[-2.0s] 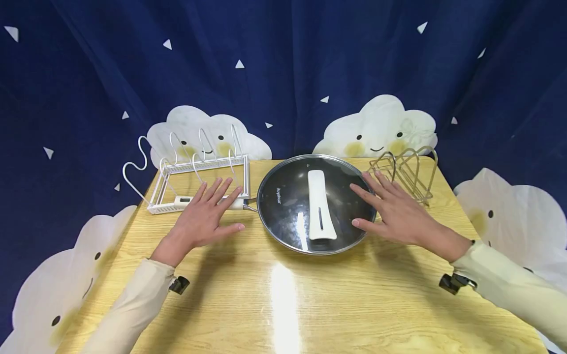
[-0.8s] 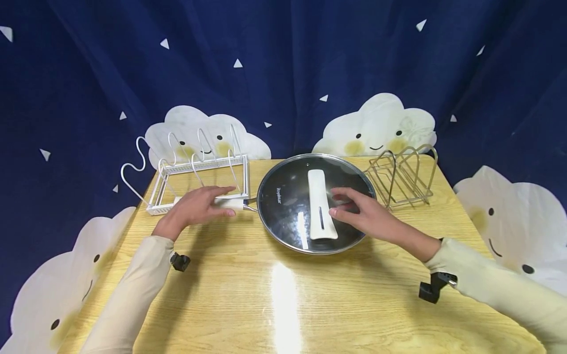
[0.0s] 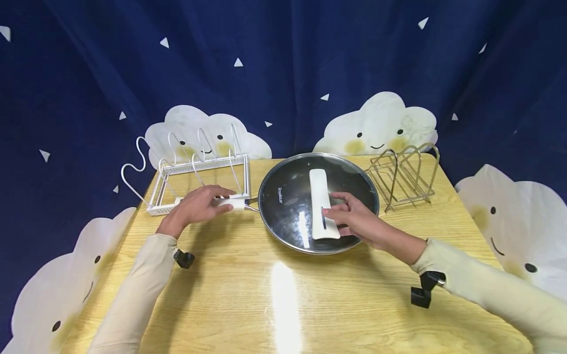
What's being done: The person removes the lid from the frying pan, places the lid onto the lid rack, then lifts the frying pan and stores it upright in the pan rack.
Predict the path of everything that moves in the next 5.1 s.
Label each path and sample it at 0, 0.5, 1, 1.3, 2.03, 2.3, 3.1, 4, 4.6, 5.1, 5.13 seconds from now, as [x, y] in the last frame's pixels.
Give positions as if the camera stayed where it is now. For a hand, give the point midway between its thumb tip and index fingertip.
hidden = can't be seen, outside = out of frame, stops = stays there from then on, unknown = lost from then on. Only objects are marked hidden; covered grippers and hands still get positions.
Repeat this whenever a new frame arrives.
glass lid with white handle: [318, 202] [318, 201] [318, 202] [318, 202] [319, 201] [319, 201] [323, 194] [346, 176] [380, 160] [420, 142] [423, 141]
left hand: [236, 200] [235, 203] [235, 203] [235, 202] [235, 203] [235, 203] [235, 202] [257, 191] [287, 183] [308, 169] [308, 169]
right hand: [330, 203] [322, 210] [314, 213] [315, 213] [317, 212] [317, 213] [321, 207] [347, 195] [378, 181] [412, 168] [412, 168]

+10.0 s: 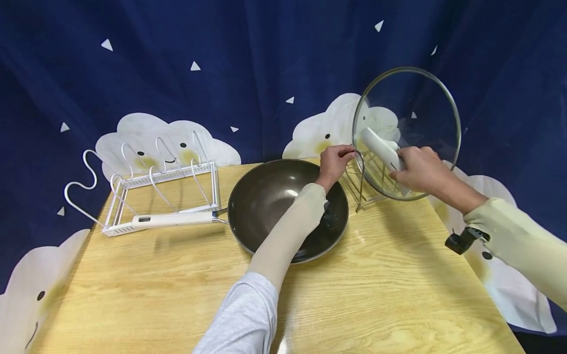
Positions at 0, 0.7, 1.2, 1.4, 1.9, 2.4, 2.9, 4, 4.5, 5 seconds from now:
glass lid with white handle: [407, 134] [400, 135] [395, 136] [392, 136] [390, 137] [388, 138] [385, 139] [377, 142] stops
left hand: [358, 151] [358, 151] [358, 151] [358, 151] [358, 151] [358, 152] [357, 152] [349, 154] [320, 155] [278, 176]
right hand: [396, 169] [392, 170] [389, 171] [387, 172] [382, 174] [381, 175] [379, 175] [372, 177] [359, 175] [339, 182]

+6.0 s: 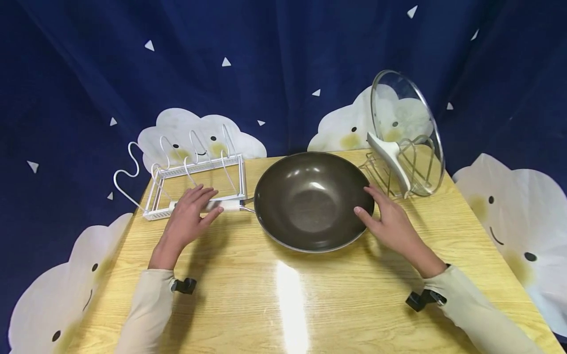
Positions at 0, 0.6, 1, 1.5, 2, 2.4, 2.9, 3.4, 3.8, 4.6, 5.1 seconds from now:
black frying pan with white handle: [314, 202] [314, 202] [312, 202] [313, 202] [313, 200] [311, 197] [309, 193] [306, 188] [305, 186] stops
left hand: [222, 200] [212, 205] [212, 204] [212, 205] [212, 209] [211, 211] [213, 217] [215, 223] [220, 230] [224, 235] [228, 242]
right hand: [363, 197] [372, 198] [370, 202] [371, 202] [371, 196] [369, 190] [367, 182] [363, 173] [360, 168] [356, 162] [352, 158]

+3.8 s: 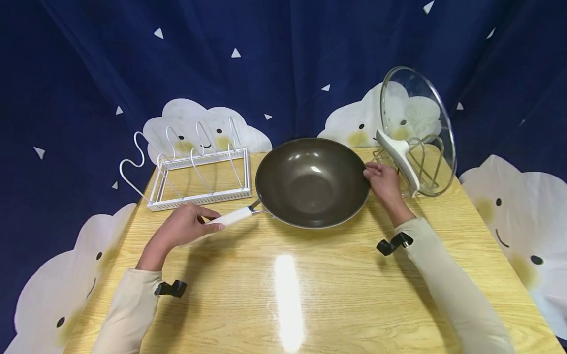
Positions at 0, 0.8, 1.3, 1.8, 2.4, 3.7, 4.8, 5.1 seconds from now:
left hand: [225, 224] [230, 229] [234, 237] [242, 245] [254, 250] [292, 257] [311, 262] [311, 263]
right hand: [367, 166] [363, 160] [359, 156] [355, 152] [351, 147] [342, 136] [338, 132] [335, 127]

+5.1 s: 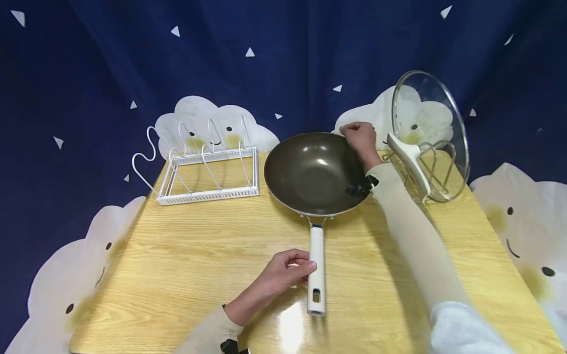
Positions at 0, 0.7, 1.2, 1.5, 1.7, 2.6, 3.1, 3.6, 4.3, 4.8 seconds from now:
black frying pan with white handle: [318, 174] [319, 174] [320, 175] [319, 175] [319, 175] [320, 175] [319, 176] [319, 176] [315, 163] [311, 156]
left hand: [317, 264] [325, 274] [324, 276] [326, 277] [327, 280] [333, 281] [334, 285] [334, 290] [327, 285] [322, 278]
right hand: [346, 129] [335, 176] [331, 236] [313, 233] [311, 227] [310, 227] [310, 232] [310, 234] [304, 227] [299, 219]

